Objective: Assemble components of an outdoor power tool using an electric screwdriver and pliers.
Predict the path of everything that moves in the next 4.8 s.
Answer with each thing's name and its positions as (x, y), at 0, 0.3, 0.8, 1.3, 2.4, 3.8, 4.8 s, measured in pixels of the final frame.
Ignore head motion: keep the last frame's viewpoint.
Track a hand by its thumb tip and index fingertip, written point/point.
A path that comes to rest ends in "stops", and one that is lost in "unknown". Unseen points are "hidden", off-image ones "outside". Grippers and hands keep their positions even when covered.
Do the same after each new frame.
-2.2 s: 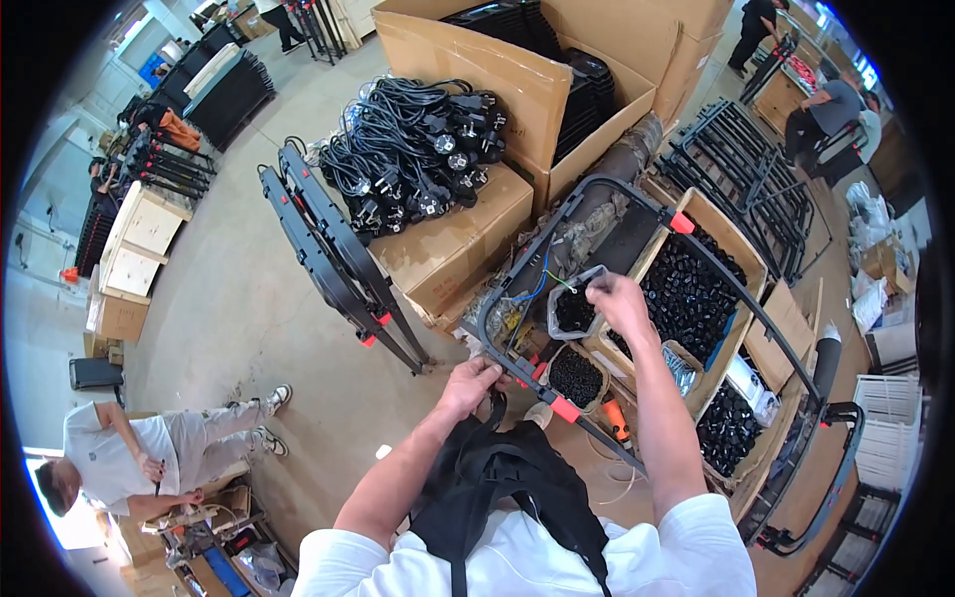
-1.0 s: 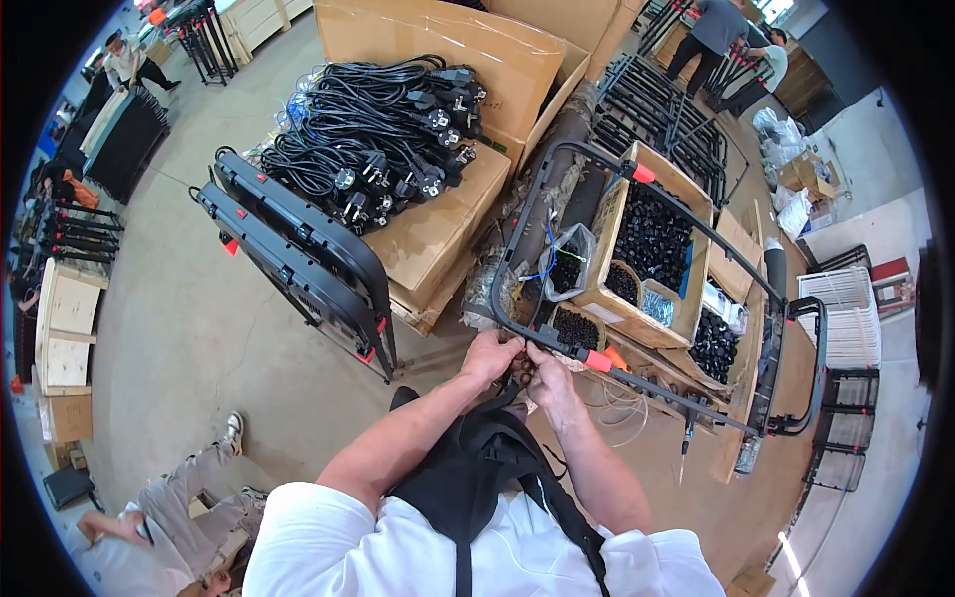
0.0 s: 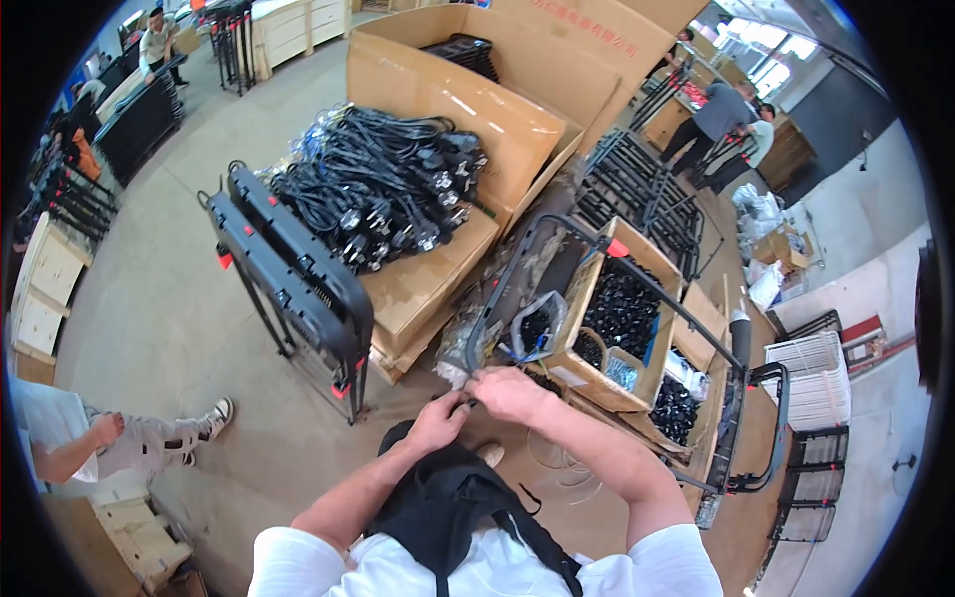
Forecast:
red-handled pliers: (467, 397) (490, 396) (476, 399) (478, 411) (468, 423) stops
black power cord: (455, 406) (470, 392) (462, 397) (462, 398) (470, 420) (504, 411) (504, 411)
left hand: (466, 409)/(466, 402) (472, 400)/(473, 396) (469, 403)/(470, 409) (460, 405)/(464, 410) (469, 392)/(471, 400) (503, 352)/(490, 346) (511, 359)/(493, 356)
right hand: (484, 398)/(476, 390) (497, 395)/(495, 385) (486, 402)/(479, 392) (479, 417)/(480, 404) (471, 450)/(488, 432) (460, 448)/(494, 411) (461, 444)/(480, 411)

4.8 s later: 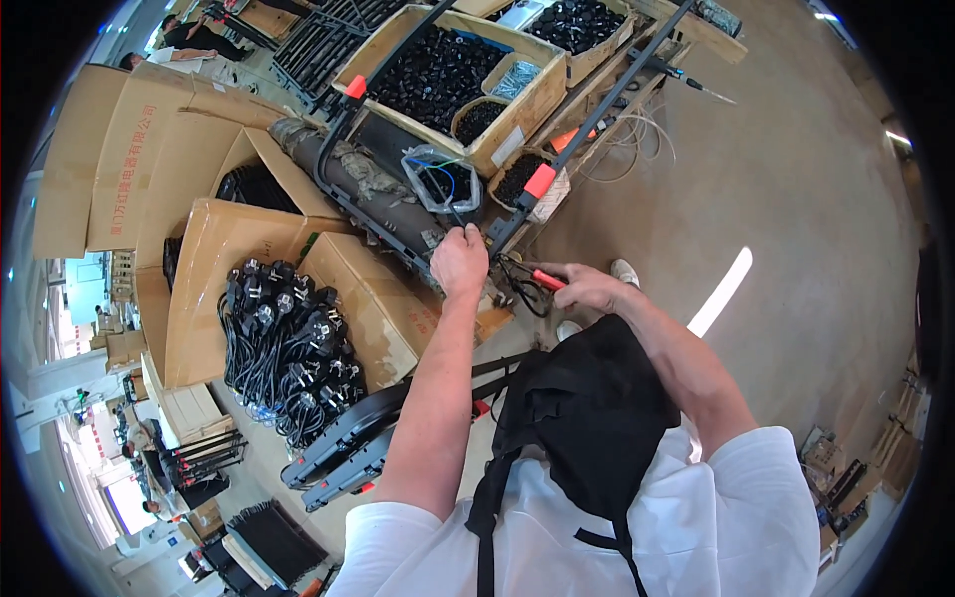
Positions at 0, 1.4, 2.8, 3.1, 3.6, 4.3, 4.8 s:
orange powered screwdriver: (570, 140) (570, 140) (570, 140) (570, 140) (570, 140) (576, 129) (636, 118)
red-handled pliers: (540, 278) (513, 237) (513, 237) (513, 237) (513, 237) (513, 237) hidden
black vented plastic cover: hidden hidden (353, 185) (393, 203) (372, 203) stops
left hand: (466, 225)/(463, 243) (468, 235)/(456, 236) (433, 222)/(413, 232) (461, 264)/(429, 278) (485, 169)/(482, 168) (538, 203)/(541, 197) (541, 167)/(548, 174)
right hand: (554, 302)/(524, 267) (285, 195)/(294, 193) (390, 183)/(391, 171) (430, 216)/(430, 202) (596, 183)/(607, 196) (570, 138)/(573, 144) (633, 121)/(630, 127)

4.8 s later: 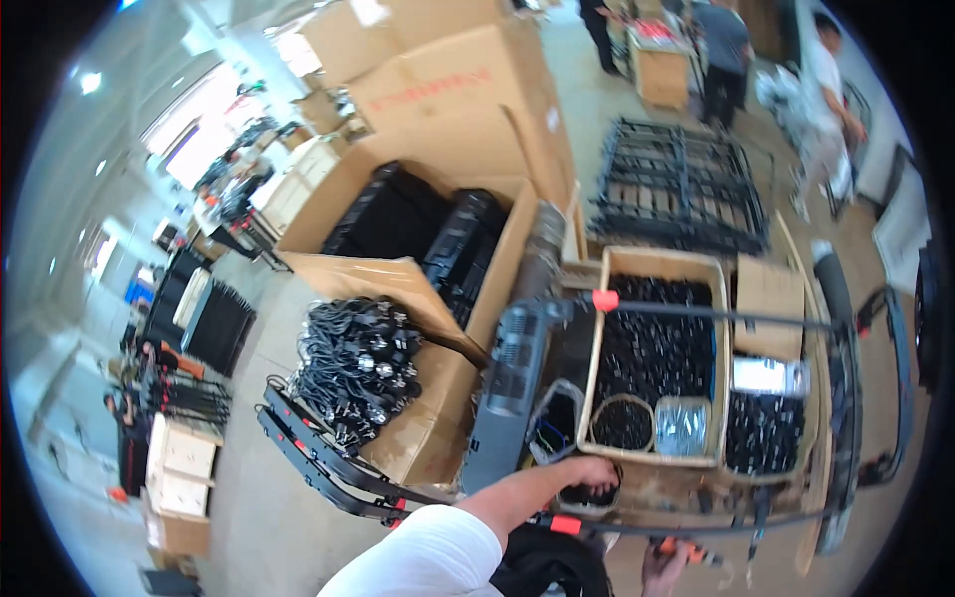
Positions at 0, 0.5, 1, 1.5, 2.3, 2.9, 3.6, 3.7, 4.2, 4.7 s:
orange powered screwdriver: (683, 551) (730, 539) (710, 519) (636, 484) (516, 389) (509, 372) (492, 376) (488, 377) (475, 375) (493, 417)
handful of black screws: hidden (609, 473) (615, 487) (576, 462) (520, 425) hidden hidden hidden hidden hidden
left hand: (622, 484)/(620, 490) (628, 469)/(632, 474) (615, 470)/(628, 466) (570, 433)/(582, 436) (510, 403)/(523, 402) (491, 426)/(486, 409) (497, 425)/(495, 410) (499, 427)/(497, 412) (503, 458)/(516, 455) (502, 465)/(515, 470)
right hand: (686, 545)/(678, 545) (714, 535)/(721, 507) (684, 508)/(711, 472) (625, 477)/(647, 442) (515, 397)/(532, 364) (509, 384)/(524, 352) (497, 391)/(504, 361) (493, 392)/(499, 363) (484, 389)/(484, 370) (495, 428)/(503, 394)

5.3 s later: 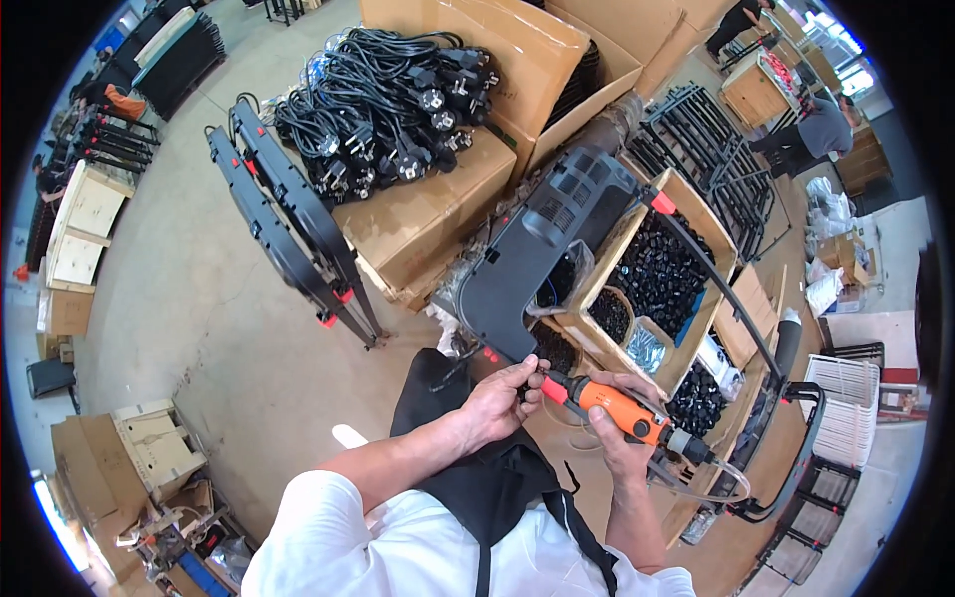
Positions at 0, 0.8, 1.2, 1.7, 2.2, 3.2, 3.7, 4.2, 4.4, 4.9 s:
orange powered screwdriver: (619, 410) (599, 414) (576, 404) (561, 392) (562, 388) (530, 365) (525, 358) (545, 351) (560, 340) (566, 323)
handful of black screws: (524, 391) hidden hidden hidden hidden (489, 372) (479, 363) (469, 353) (464, 349) (474, 330)
left hand: (530, 357)/(544, 367) (532, 326)/(528, 321) (526, 334)/(517, 333) (478, 324)/(491, 330) (494, 350)/(500, 367) (489, 343)/(503, 354) (474, 356)/(486, 367) (468, 338)/(480, 346) (470, 314)/(485, 321) (476, 288)/(494, 308)
right hand: (592, 411)/(619, 380) (573, 410)/(601, 380) (548, 399)/(571, 372) (532, 389)/(545, 365) (531, 385)/(545, 361) (501, 365)/(517, 333) (492, 358)/(504, 334) (513, 350)/(531, 316) (532, 340)/(558, 302) (533, 322)/(561, 288)

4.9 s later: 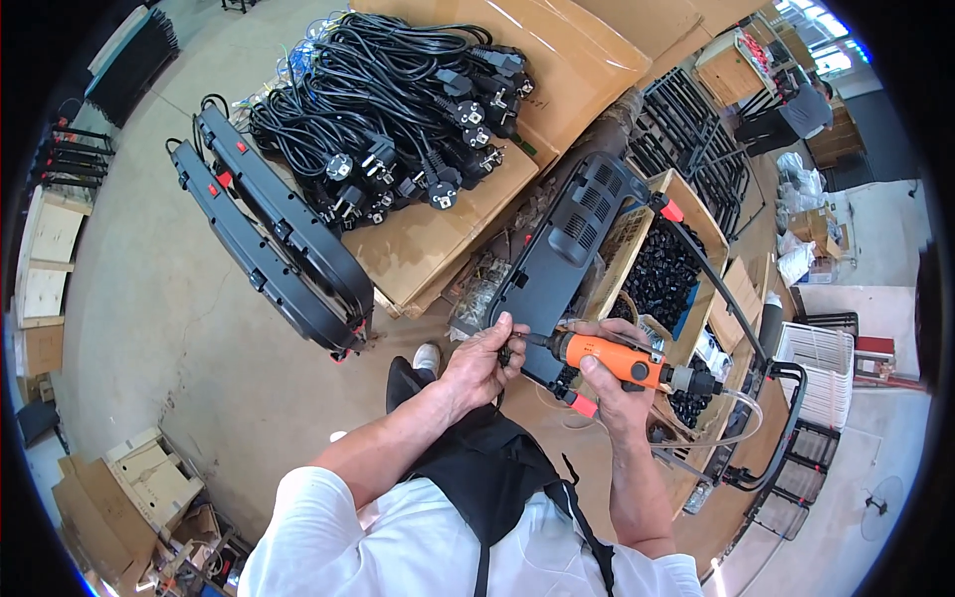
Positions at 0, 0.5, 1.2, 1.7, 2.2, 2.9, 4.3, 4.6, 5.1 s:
orange powered screwdriver: (615, 361) (590, 339) (562, 319) (646, 306) (726, 252) (694, 187) (693, 168) (674, 157) (670, 158)
handful of black screws: (504, 357) (521, 364) (525, 337) (529, 317) (640, 259) hidden (639, 216) (631, 230) (623, 223)
left hand: (504, 313)/(521, 332) (515, 332)/(533, 341) (509, 338)/(519, 345) (530, 282)/(543, 297) (639, 233)/(648, 243) (635, 240)/(642, 248) (629, 191)/(639, 194) (630, 206)/(637, 208) (618, 195)/(626, 202)
right hand: (585, 362)/(606, 325) (561, 337)/(580, 303) (527, 322)/(535, 297) (616, 305)/(635, 267) (710, 243)/(720, 222) (682, 185)/(684, 173) (678, 163)/(682, 148) (658, 156)/(661, 144) (653, 157)/(655, 146)

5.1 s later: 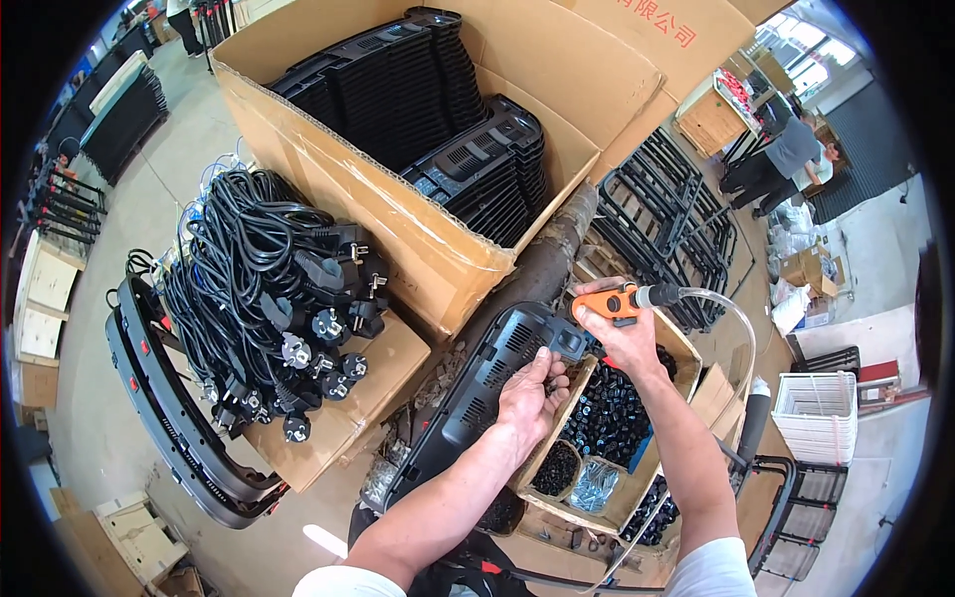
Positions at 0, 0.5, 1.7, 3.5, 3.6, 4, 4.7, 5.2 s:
orange powered screwdriver: (609, 304) (624, 337) (556, 315) (633, 435) stops
handful of black screws: (549, 385) (534, 367) hidden hidden hidden hidden hidden hidden
small black plastic fitting: hidden hidden hidden (570, 450) (563, 466) (548, 499) (556, 497) (524, 498)
silver bolt: hidden hidden hidden hidden hidden hidden (578, 503) (547, 501)
left hand: (544, 351)/(556, 357) (522, 333)/(535, 335) (511, 476)/(526, 474) (575, 434)/(582, 432) (564, 455)/(572, 451) (551, 491)/(556, 488) (554, 495)/(558, 492) (523, 496)/(530, 499)
right hand: (582, 311)/(589, 292) (595, 346)/(607, 304) (521, 325)/(536, 293) (593, 457)/(593, 454) (578, 478)/(582, 471) (572, 473)/(576, 471) (586, 511)/(589, 502) (556, 507)/(553, 498)

